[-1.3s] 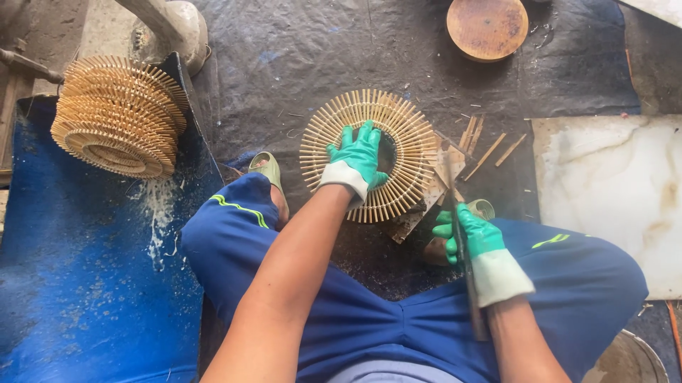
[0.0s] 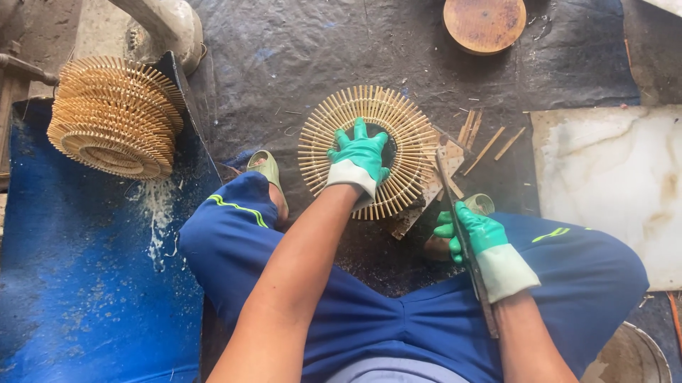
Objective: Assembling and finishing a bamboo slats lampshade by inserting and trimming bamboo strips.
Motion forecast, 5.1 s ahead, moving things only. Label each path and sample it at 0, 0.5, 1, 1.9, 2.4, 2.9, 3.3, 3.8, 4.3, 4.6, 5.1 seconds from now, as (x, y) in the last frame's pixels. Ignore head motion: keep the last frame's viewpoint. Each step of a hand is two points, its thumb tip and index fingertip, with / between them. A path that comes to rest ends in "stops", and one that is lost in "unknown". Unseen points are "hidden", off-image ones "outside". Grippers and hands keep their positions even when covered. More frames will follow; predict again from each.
round bamboo slat lampshade ring: (367, 152) (369, 155) (367, 153) (371, 153) (369, 154) (371, 156) (366, 154) (367, 151) (375, 156) (378, 155) (380, 159)
long dark knife: (466, 245) (465, 244) (466, 245) (467, 244) (468, 244) (461, 244) (448, 249) (458, 246) (464, 243) (467, 238) (476, 203)
left hand: (386, 175)/(386, 136) (383, 180)/(387, 137) (388, 177)/(388, 138) (387, 177)/(380, 134) (382, 182)/(383, 137) (382, 184)/(384, 139) (393, 168)/(368, 128) (389, 174)/(382, 135) (385, 183)/(373, 130) (382, 185)/(365, 134) (330, 175)/(328, 172)
right hand: (463, 205)/(445, 216) (466, 204)/(447, 215) (462, 206)/(444, 217) (466, 204)/(449, 214) (464, 203)/(446, 213) (462, 202)/(445, 212) (451, 210)/(432, 221) (458, 205)/(440, 216) (466, 203)/(447, 211) (467, 200)/(449, 210) (486, 176)/(463, 181)

